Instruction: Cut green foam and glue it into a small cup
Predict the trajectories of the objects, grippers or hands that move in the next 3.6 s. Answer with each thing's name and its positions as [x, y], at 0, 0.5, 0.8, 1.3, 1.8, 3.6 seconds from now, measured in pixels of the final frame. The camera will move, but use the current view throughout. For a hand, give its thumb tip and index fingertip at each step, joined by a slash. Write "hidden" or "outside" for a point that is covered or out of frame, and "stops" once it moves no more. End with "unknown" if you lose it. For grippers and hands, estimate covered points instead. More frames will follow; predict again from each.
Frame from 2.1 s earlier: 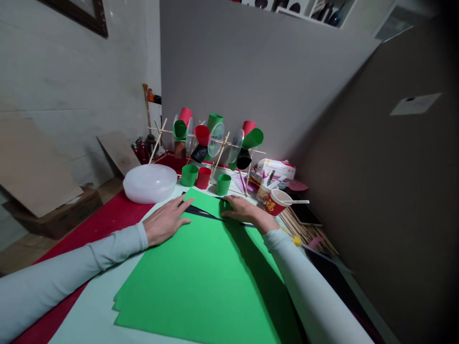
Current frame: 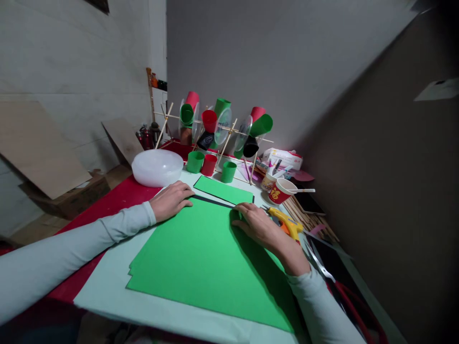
large green foam sheet: [212, 256] [210, 255] [210, 252] [209, 251] [239, 175] [226, 180]
left hand: [193, 203]/[197, 197] [193, 202]/[193, 201] [194, 200]/[197, 195] [191, 178]/[191, 178] [161, 146]/[192, 160] [189, 191]/[196, 180]
right hand: [235, 222]/[234, 215] [236, 224]/[235, 215] [241, 214]/[237, 212] [241, 203]/[239, 207] [285, 162]/[279, 168] [266, 191]/[261, 191]

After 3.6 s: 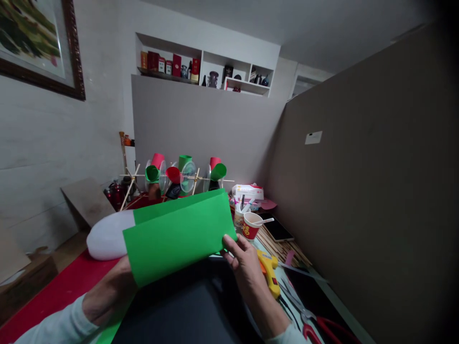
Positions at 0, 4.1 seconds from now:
large green foam sheet: [183, 237] [181, 276]
left hand: [148, 257]/[159, 241] [128, 241]/[135, 233]
right hand: [225, 236]/[224, 236] [225, 252]/[230, 249]

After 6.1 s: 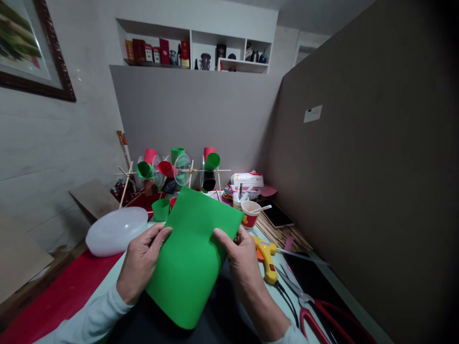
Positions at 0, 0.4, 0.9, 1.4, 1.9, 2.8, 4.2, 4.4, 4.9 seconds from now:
large green foam sheet: [192, 256] [193, 258] [190, 258] [194, 264] [194, 266] [188, 256] [162, 333] [163, 338] [169, 341]
left hand: [174, 228]/[171, 233] [171, 233]/[170, 242] [161, 246]/[163, 257] [167, 253]/[167, 259] [168, 253]/[167, 259] [165, 242]/[161, 255] [162, 279]/[150, 294] [165, 281]/[151, 298] [152, 290]/[155, 288]
right hand: [215, 228]/[215, 219] [219, 227]/[216, 222] [216, 230]/[216, 225] [231, 223]/[222, 233] [228, 224]/[221, 237] [214, 232]/[212, 243] [201, 320]/[210, 292] outside/[195, 292] unknown

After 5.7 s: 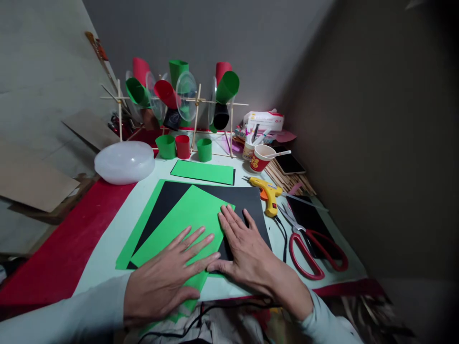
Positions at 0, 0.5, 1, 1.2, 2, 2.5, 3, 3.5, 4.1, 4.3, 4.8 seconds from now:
large green foam sheet: [185, 234] [185, 231] [185, 237] [184, 238] [150, 209] [184, 220] [179, 235] [186, 229] [186, 227] [186, 223] [191, 226]
left hand: [192, 294]/[221, 259] [194, 300]/[218, 267] [184, 314]/[206, 298] [181, 315]/[206, 298] unknown
right hand: [206, 265]/[219, 215] [216, 249]/[223, 212] [217, 246]/[222, 212] [216, 245]/[222, 212] [236, 213]/[236, 228] [211, 191]/[213, 194] [206, 194]/[217, 208] [211, 193]/[227, 203] [212, 193]/[225, 206] [212, 190]/[225, 204] [216, 192]/[227, 206]

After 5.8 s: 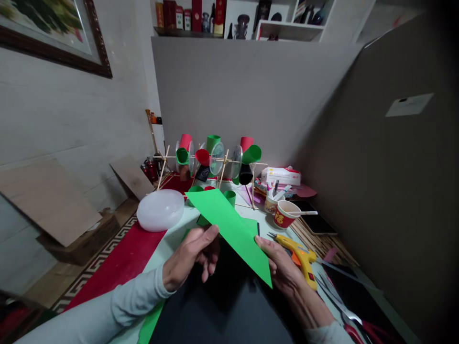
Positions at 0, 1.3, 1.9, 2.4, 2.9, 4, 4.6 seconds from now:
large green foam sheet: [231, 227] [209, 225] [219, 288] [211, 297] [214, 306] [244, 283] [244, 285]
right hand: [254, 236]/[262, 255] [252, 244]/[256, 263] [253, 303]/[251, 266] [222, 340]/[233, 273] [226, 298]/[236, 253] [284, 254]/[277, 233] [280, 258]/[273, 250]

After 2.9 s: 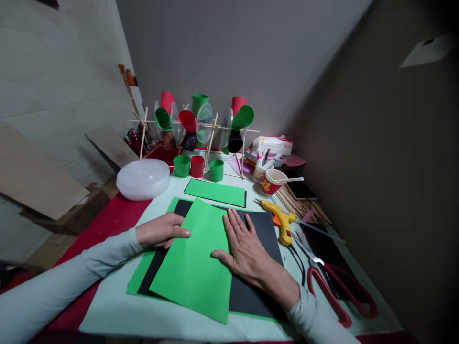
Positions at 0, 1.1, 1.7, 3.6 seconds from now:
large green foam sheet: [199, 260] [223, 240] [223, 241] [205, 214]
left hand: [197, 233]/[178, 237] [201, 187]/[205, 196] [199, 172]/[206, 171] [204, 209]/[203, 201]
right hand: [211, 253]/[223, 217] [267, 214]/[262, 196] [262, 217]/[256, 211] [341, 292]/[332, 276]

